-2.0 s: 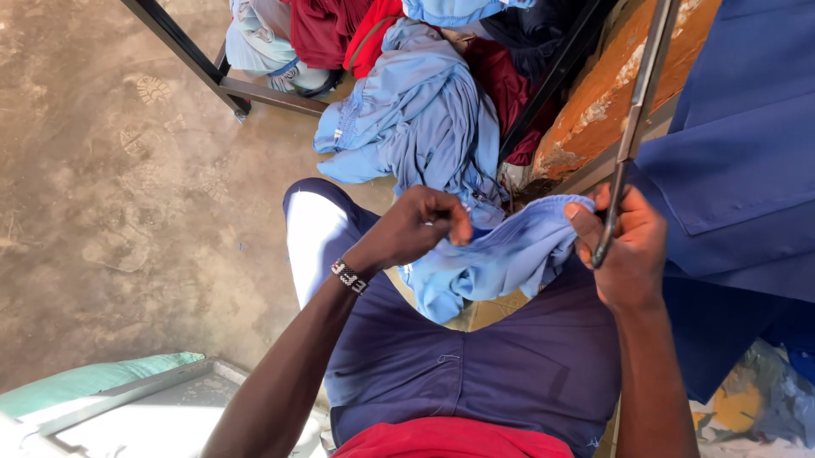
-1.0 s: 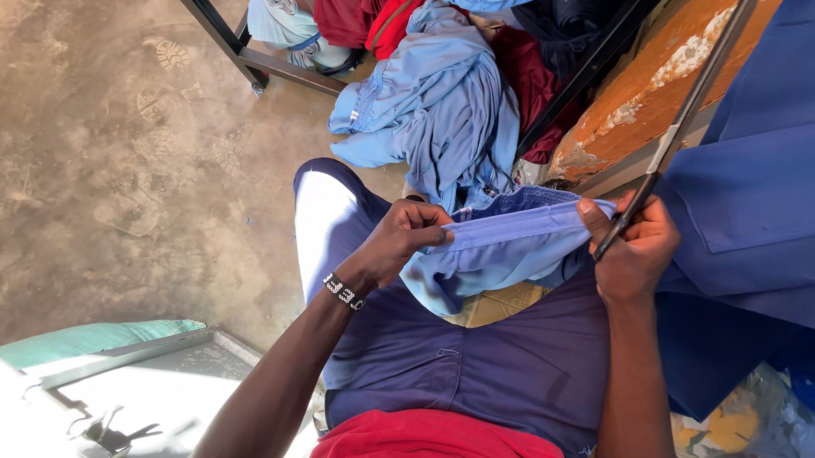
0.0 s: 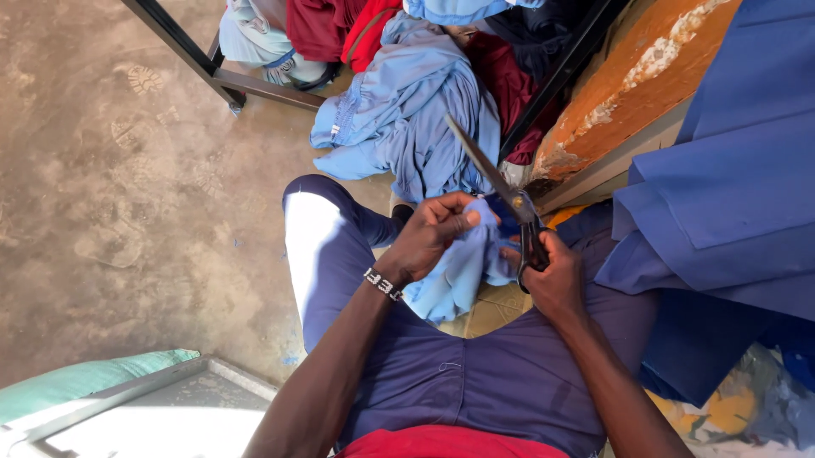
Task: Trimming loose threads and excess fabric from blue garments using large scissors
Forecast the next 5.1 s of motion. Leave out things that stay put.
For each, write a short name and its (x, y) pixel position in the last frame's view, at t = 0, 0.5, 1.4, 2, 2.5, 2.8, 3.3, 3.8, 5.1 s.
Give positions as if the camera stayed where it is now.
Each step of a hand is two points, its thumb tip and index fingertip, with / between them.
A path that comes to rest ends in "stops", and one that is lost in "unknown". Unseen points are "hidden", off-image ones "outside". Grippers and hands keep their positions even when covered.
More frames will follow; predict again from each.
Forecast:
large black-handled scissors: (520, 206) (495, 229) (496, 239) (523, 189) (553, 189) (572, 187) (515, 205) (510, 233) (558, 207)
light blue elastic-waist trousers: (461, 261) (439, 247) (449, 239) (471, 255) (496, 255) (500, 257) (472, 250) (461, 235) (482, 229)
left hand: (478, 216)/(483, 213) (445, 204)/(445, 201) (448, 212)/(452, 212) (482, 234)/(492, 237) (516, 266)/(521, 234) (512, 249)/(515, 248) (487, 215)/(489, 208) (469, 203)/(471, 198) (504, 287)/(495, 292)
right hand: (504, 252)/(530, 261) (484, 282)/(521, 271) (505, 289)/(519, 277) (502, 242)/(512, 242) (522, 246)/(537, 239) (530, 242)/(549, 238) (503, 258)/(539, 252) (493, 292)/(532, 277) (526, 255)/(536, 256)

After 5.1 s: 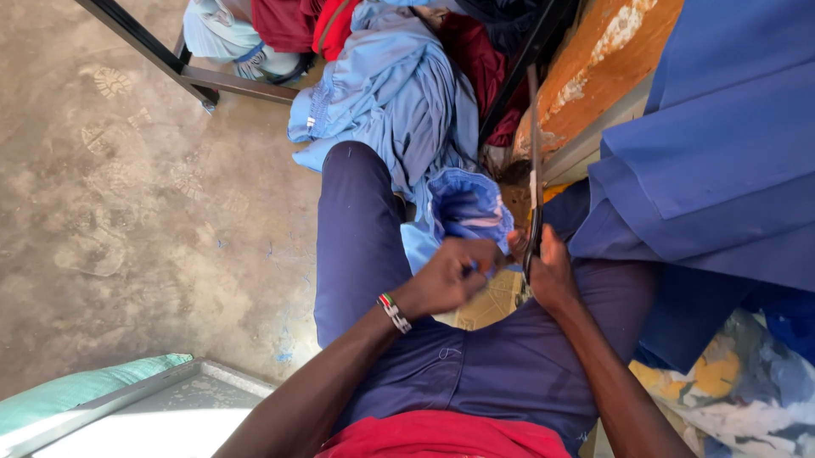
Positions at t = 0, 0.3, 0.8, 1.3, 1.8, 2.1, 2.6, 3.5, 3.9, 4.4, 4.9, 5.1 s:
large black-handled scissors: (536, 188) (556, 179) (711, 132) (575, 152) (511, 147) (513, 150) (513, 128) (563, 231) (560, 235) (553, 236) (548, 225) (547, 227)
light blue elastic-waist trousers: (463, 216) (486, 250) (531, 262) (454, 268) (455, 277) (456, 278) (453, 267) (439, 272) (438, 274) (436, 276) (445, 272) (445, 269)
left hand: (487, 274)/(478, 280) (511, 317)/(504, 318) (440, 247)/(456, 242) (381, 235)/(376, 248) (456, 227)/(469, 207) (454, 208)/(455, 212) (389, 202)/(391, 190) (407, 225)/(423, 207) (407, 219)/(419, 209) (401, 210)/(406, 208) (407, 234)/(411, 232) (403, 222)/(407, 225)
right hand: (509, 239)/(519, 239) (522, 251)/(537, 246) (642, 237)/(659, 218) (546, 221)/(557, 215) (476, 195)/(498, 198) (475, 196)/(499, 200) (493, 196)/(530, 190) (605, 309)/(646, 278) (603, 312)/(636, 283) (595, 307)/(632, 280) (593, 302)/(635, 268) (589, 302)/(632, 272)

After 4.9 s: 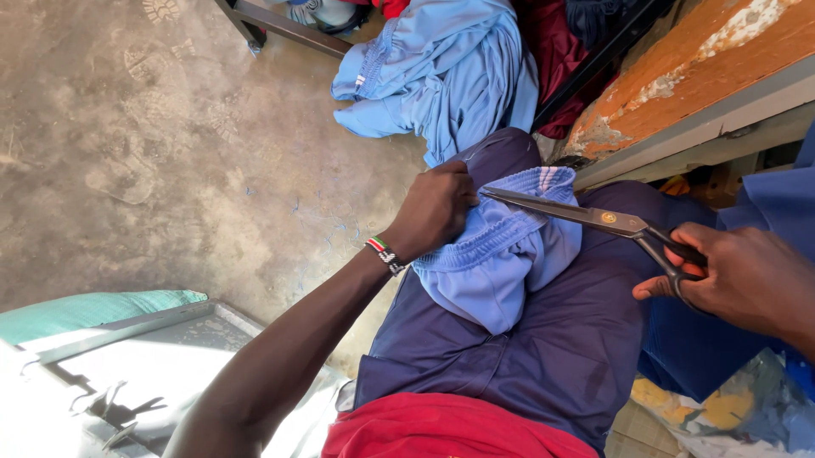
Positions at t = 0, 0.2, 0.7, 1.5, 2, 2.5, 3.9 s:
large black-handled scissors: (609, 219) (608, 221) (609, 218) (604, 218) (595, 224) (583, 220) (598, 203)
left hand: (466, 205)/(470, 204) (460, 193)/(462, 197) (467, 204)/(464, 191) (457, 197)/(456, 199) (460, 195)/(457, 196) (454, 195)/(459, 193) (434, 201)/(439, 198)
right hand: (645, 303)/(696, 276) (641, 303)/(693, 280) (642, 303)/(694, 277) (637, 303)/(695, 269) (628, 308)/(684, 278) (627, 295)/(671, 261) (649, 283)/(703, 252)

